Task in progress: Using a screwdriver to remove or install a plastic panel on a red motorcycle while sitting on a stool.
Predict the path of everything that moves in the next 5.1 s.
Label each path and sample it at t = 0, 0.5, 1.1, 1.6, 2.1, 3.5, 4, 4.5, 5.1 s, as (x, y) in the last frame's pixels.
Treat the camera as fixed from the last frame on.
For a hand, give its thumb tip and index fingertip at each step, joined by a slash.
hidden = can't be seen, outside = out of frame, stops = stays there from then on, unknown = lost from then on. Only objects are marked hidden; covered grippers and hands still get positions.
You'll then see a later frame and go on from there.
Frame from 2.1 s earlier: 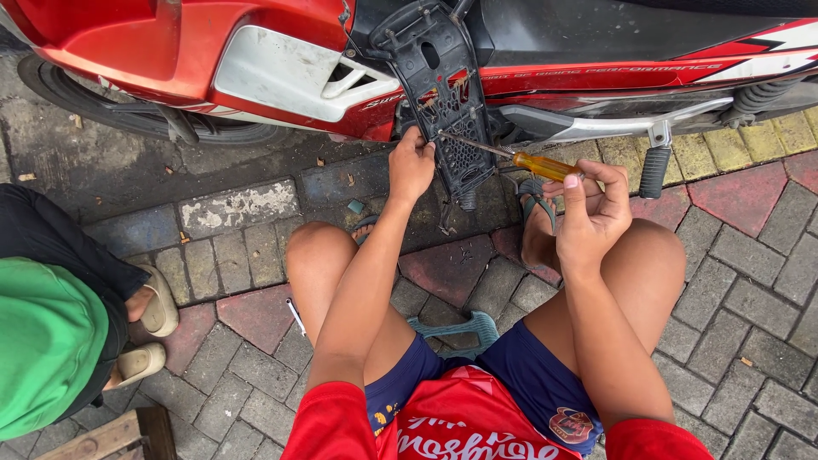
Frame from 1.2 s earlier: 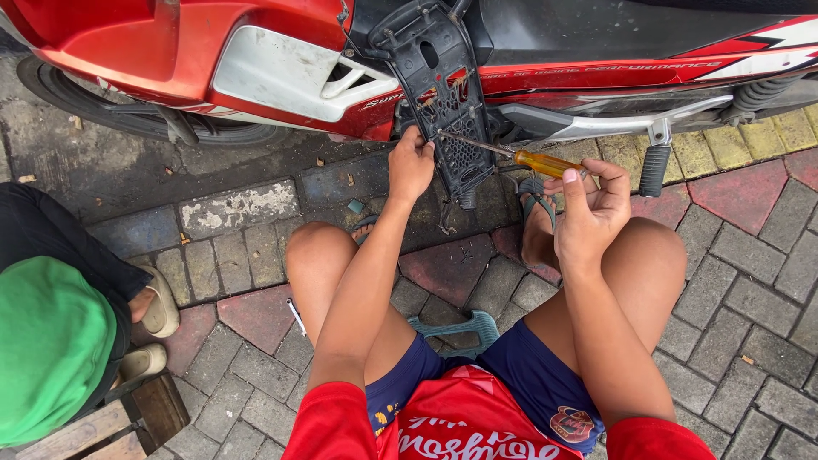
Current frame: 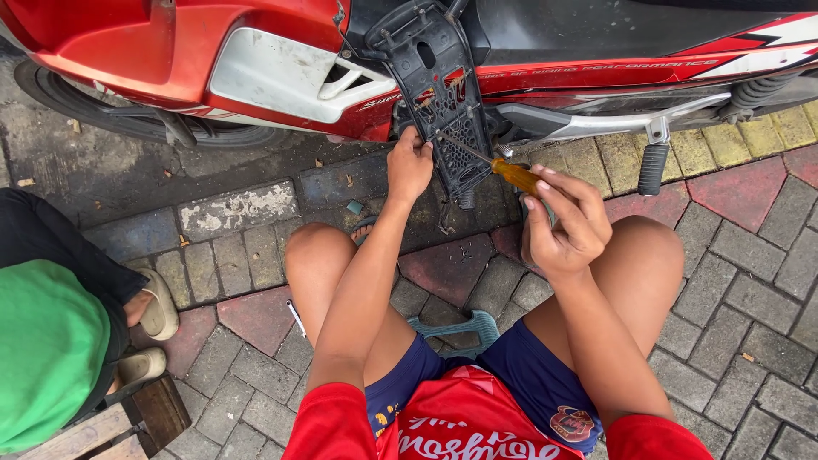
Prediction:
right hand: (526, 193)/(538, 186) (533, 194)/(555, 180) (521, 195)/(538, 188) (525, 195)/(537, 192) (528, 195)/(534, 191) (528, 196)/(543, 189) (525, 195)/(539, 193) (521, 195)/(537, 188) (533, 191)/(545, 185)

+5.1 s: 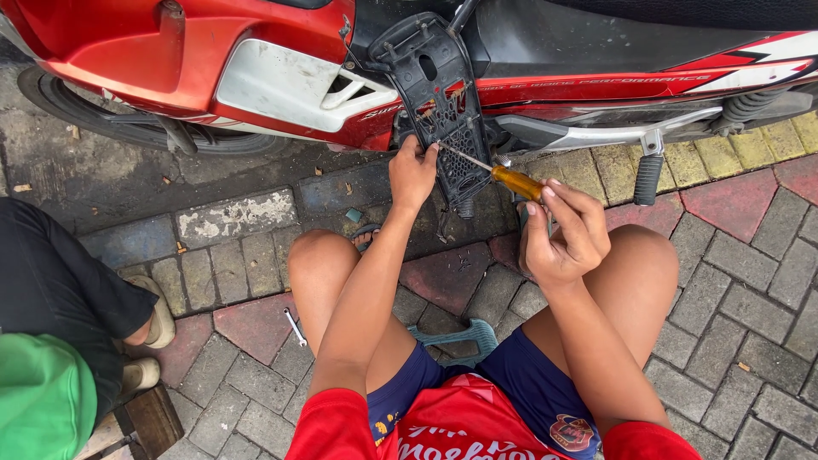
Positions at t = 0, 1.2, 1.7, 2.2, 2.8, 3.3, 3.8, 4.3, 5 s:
left hand: (435, 147)/(430, 153) (433, 147)/(428, 152) (433, 147)/(429, 151) (433, 147)/(430, 152) (437, 147)/(430, 152) (438, 152)/(426, 148) (435, 147)/(443, 138) stops
right hand: (533, 198)/(545, 193) (538, 201)/(563, 186) (531, 199)/(552, 192) stops

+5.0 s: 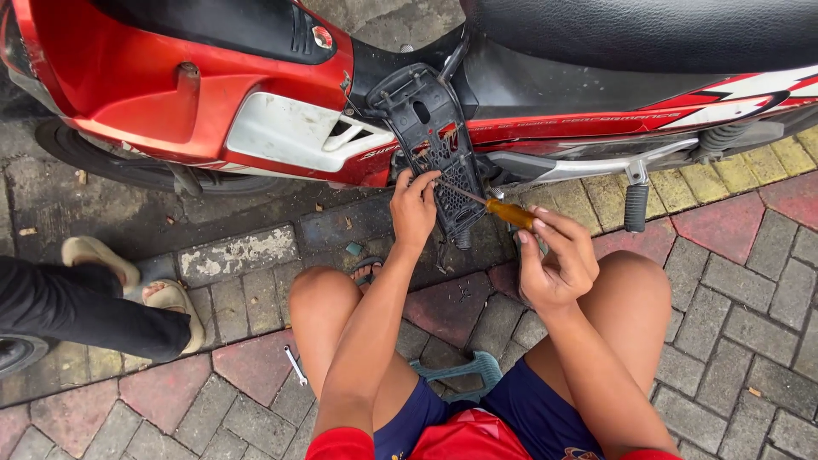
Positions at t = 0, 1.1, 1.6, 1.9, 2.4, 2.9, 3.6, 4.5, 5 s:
right hand: (524, 226)/(536, 220) (522, 229)/(533, 224) (514, 232)/(526, 227) (520, 227)/(524, 225) (521, 226)/(534, 218) (522, 223)/(534, 221) (516, 222)/(529, 224) (507, 223)/(523, 223) (521, 217)/(532, 213)

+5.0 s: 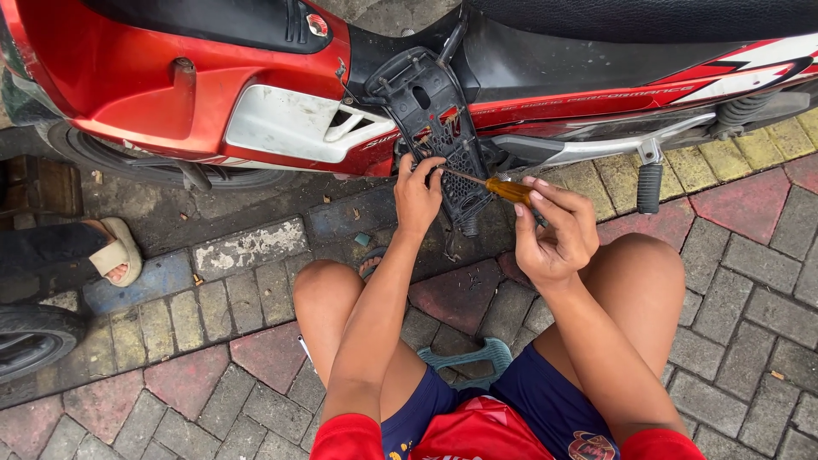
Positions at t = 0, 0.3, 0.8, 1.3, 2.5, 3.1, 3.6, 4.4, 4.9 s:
yellow-handled screwdriver: (496, 187) (492, 189) (486, 176) (479, 178) (492, 181) (491, 183) (495, 186) (510, 180) (506, 182)
right hand: (522, 201)/(534, 196) (514, 201)/(524, 197) (501, 180)/(507, 179) (489, 185)/(498, 177) (518, 191)/(524, 187) (493, 182)/(506, 182) (501, 184)/(519, 179) (523, 180)/(543, 177) (516, 180)/(535, 177)

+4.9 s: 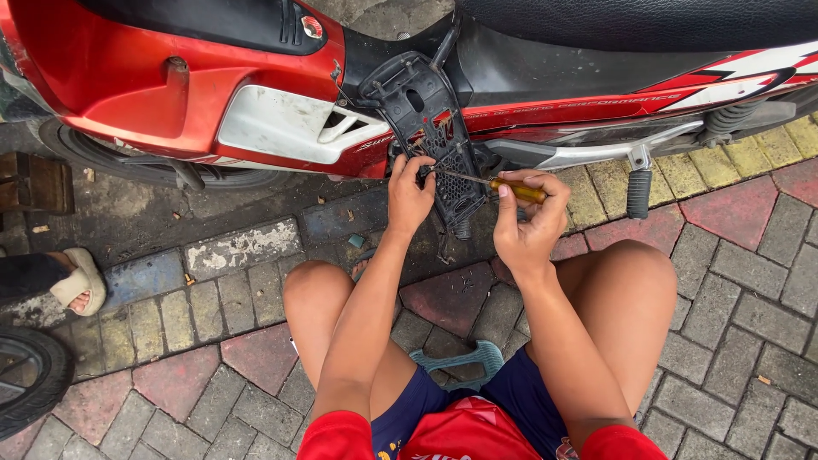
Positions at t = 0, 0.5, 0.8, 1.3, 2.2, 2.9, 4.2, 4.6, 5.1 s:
left hand: (429, 175)/(432, 165) (430, 176)/(431, 165) (429, 175)/(431, 165) (430, 177)/(431, 163) (430, 174)/(426, 171) (431, 174)/(426, 174) (417, 187)/(399, 165) (428, 191)/(401, 160) (431, 179)/(430, 169)
right hand: (508, 183)/(527, 180) (509, 183)/(527, 183) (512, 184)/(527, 186) (519, 184)/(535, 196) (516, 188)/(523, 181) (505, 191)/(517, 186) (516, 194)/(526, 190) (513, 194)/(524, 190) (514, 191)/(527, 179)

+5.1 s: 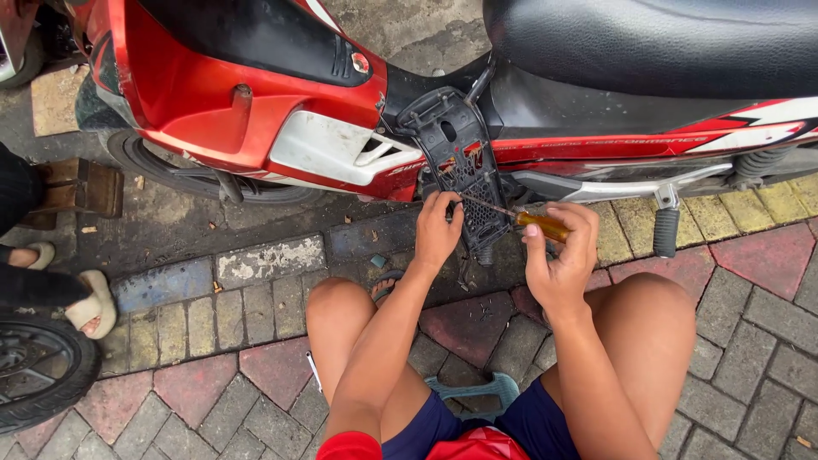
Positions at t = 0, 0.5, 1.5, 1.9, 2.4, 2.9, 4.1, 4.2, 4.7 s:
right hand: (541, 221)/(554, 210) (545, 216)/(555, 204) (542, 222)/(556, 208) (539, 223)/(545, 209) (545, 223)/(559, 202) (550, 221)/(561, 204) (550, 219)/(575, 211) (556, 217)/(576, 210) (557, 226)/(570, 218)

